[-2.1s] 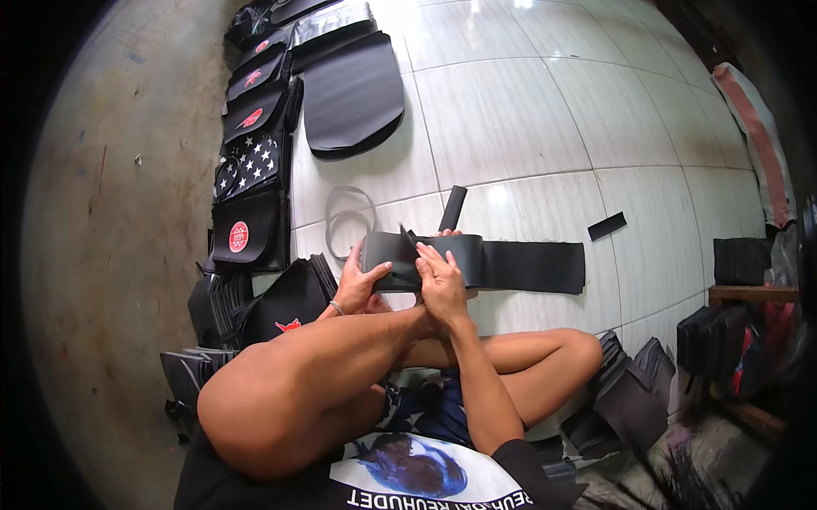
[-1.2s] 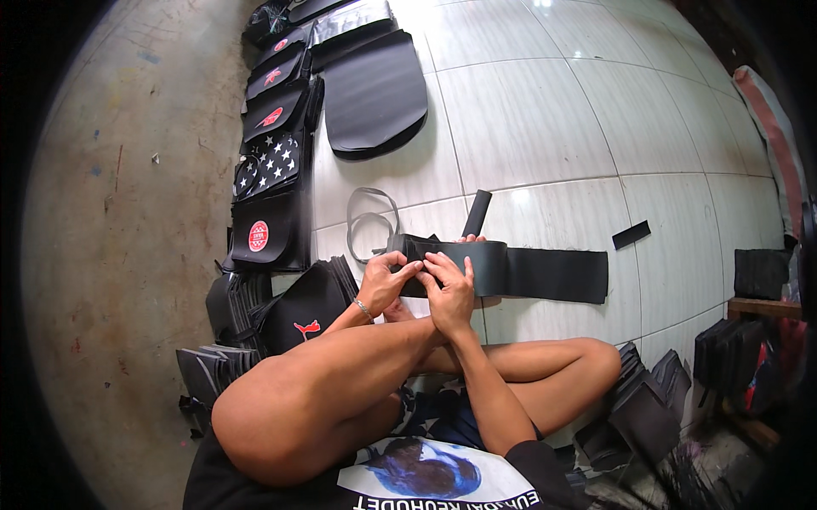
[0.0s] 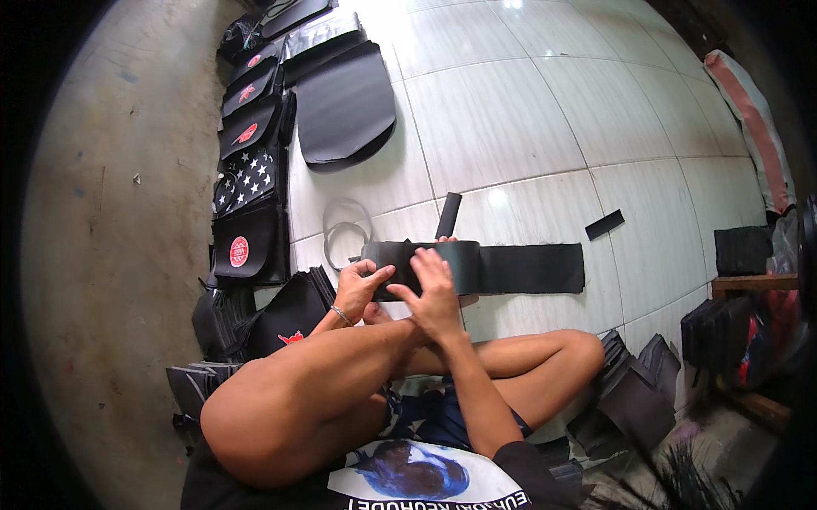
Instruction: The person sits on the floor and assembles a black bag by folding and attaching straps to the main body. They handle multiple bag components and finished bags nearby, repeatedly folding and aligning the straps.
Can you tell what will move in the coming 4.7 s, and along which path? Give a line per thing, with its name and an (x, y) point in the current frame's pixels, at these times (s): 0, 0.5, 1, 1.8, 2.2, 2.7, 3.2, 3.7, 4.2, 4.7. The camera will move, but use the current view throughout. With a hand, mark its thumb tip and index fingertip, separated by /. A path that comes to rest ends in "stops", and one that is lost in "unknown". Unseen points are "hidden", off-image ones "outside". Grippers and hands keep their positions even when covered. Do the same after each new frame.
left hand: (390, 269)/(380, 275) (385, 269)/(380, 277) (388, 271)/(377, 277) (394, 270)/(390, 269) (388, 269)/(377, 240) (383, 271)/(381, 258) (377, 272)/(376, 258) (392, 269)/(386, 259) stops
right hand: (407, 279)/(422, 261) (570, 276)/(574, 274) (394, 284)/(403, 268) (401, 281)/(412, 264) (592, 284)/(600, 287) (457, 272)/(466, 255) (407, 283)/(420, 260) (394, 275)/(403, 257) (603, 289)/(605, 287) (394, 272)/(402, 256)

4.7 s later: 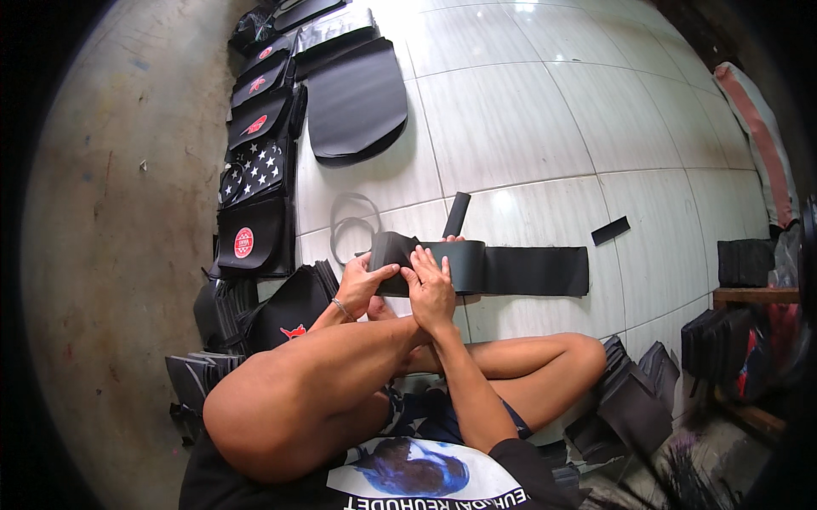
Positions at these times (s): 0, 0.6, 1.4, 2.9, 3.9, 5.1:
right hand: (404, 269)/(412, 254) (424, 261)/(421, 254) (529, 267)/(526, 264) (400, 275)/(412, 255) (493, 275)/(505, 248) (414, 267)/(417, 255)

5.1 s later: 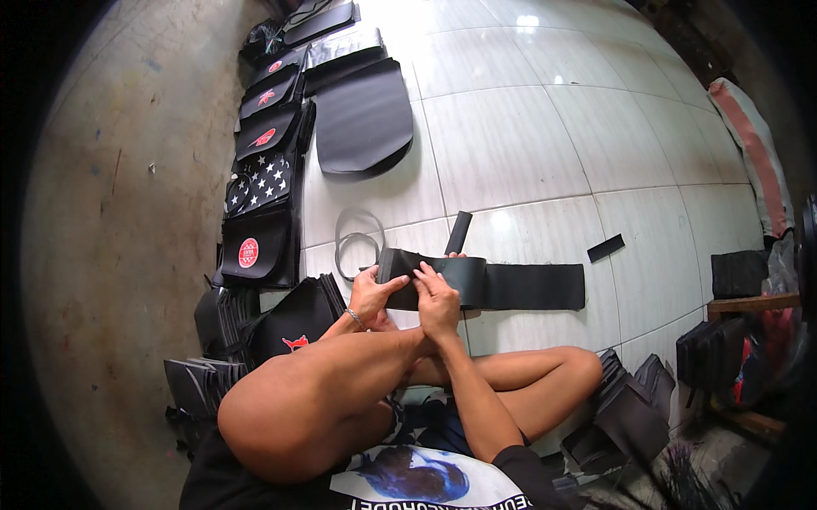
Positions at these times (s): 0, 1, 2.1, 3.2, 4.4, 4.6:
right hand: (415, 280)/(418, 269) (484, 300)/(502, 286) (592, 297)/(594, 296) (605, 303)/(605, 300) (497, 274)/(500, 269) (408, 285)/(419, 276)

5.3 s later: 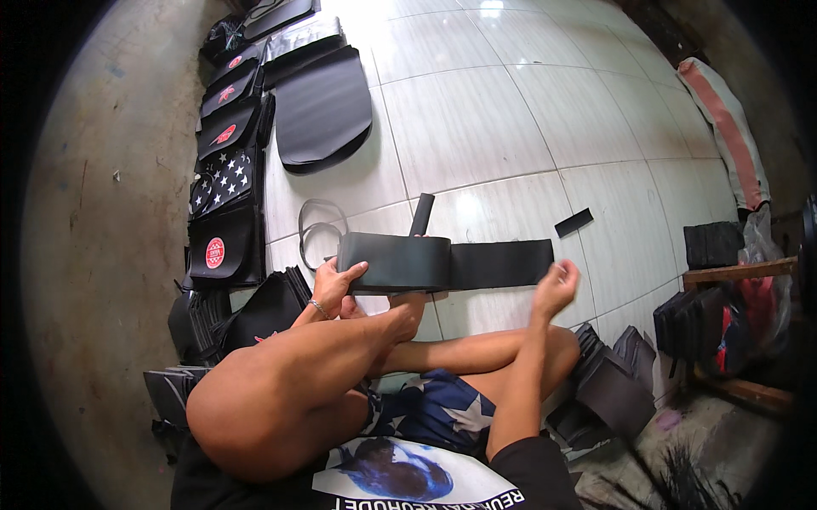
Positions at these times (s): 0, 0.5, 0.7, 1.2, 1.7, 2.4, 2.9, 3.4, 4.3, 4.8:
stack of long black leather strips: (425, 263) (435, 261) (437, 260) (436, 261) (429, 263) (406, 266) (422, 263) (431, 261) (440, 262) (416, 263)
right hand: (557, 263)/(562, 260) (376, 269)/(383, 265) (379, 267)/(384, 262) (387, 261)/(390, 251) (560, 271)/(567, 269) (395, 266)/(418, 239) (463, 294)/(470, 262) (369, 273)/(376, 253) (386, 267)/(396, 252) (433, 254)/(430, 258)

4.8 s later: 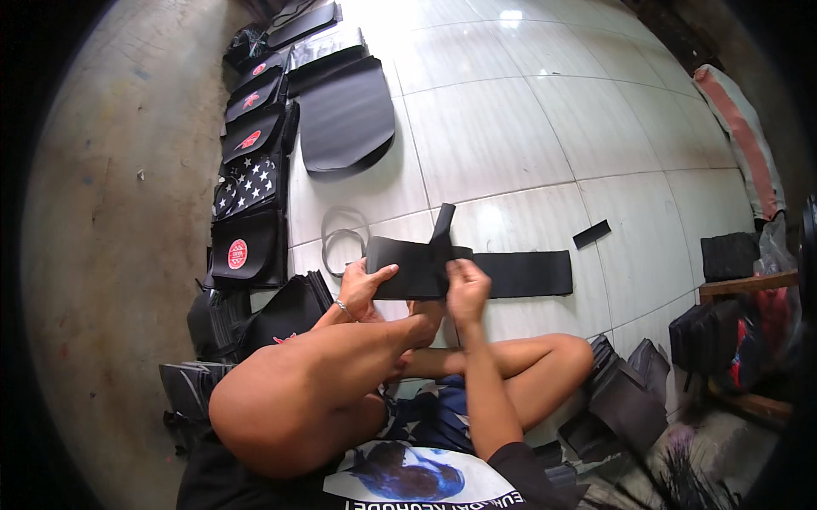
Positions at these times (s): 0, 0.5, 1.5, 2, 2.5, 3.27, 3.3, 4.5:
stack of long black leather strips: (434, 270) (457, 270) (449, 273) (441, 268) (455, 267) (452, 272) (448, 272) (458, 268)
left hand: (394, 267)/(392, 262) (393, 267)/(394, 263) (391, 270)/(391, 267) (393, 269)/(392, 262) (397, 272)/(391, 265) (390, 271)/(391, 265) (390, 271)/(391, 265) (394, 269)/(373, 258)
right hand: (451, 262)/(447, 266) (407, 276)/(420, 261) (536, 268)/(519, 268) (442, 274)/(451, 275) (420, 292)/(422, 279) (574, 273)/(578, 270) (560, 266)/(564, 263) (415, 278)/(422, 264)

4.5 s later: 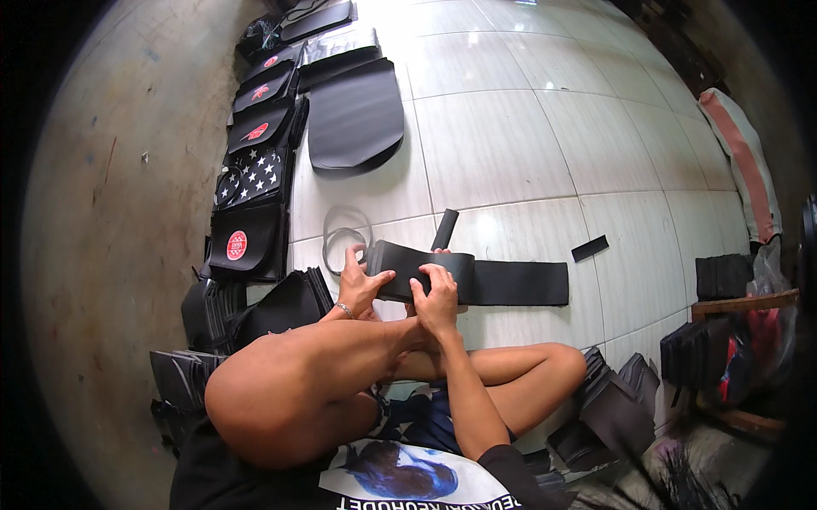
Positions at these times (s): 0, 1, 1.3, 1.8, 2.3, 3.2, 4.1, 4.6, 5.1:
left hand: (395, 271)/(374, 259) (391, 270)/(393, 267) (395, 274)/(385, 273) (398, 267)/(401, 255) (402, 271)/(388, 280) (399, 258)/(402, 270) (403, 256)/(391, 245) (396, 263)/(375, 263) (395, 272)/(393, 265)
right hand: (414, 281)/(422, 268) (402, 284)/(407, 270) (399, 282)/(405, 274) (429, 268)/(429, 270) (401, 280)/(409, 274) (403, 277)/(411, 262) (405, 254)/(409, 248) (400, 277)/(403, 270) (588, 291)/(590, 293)

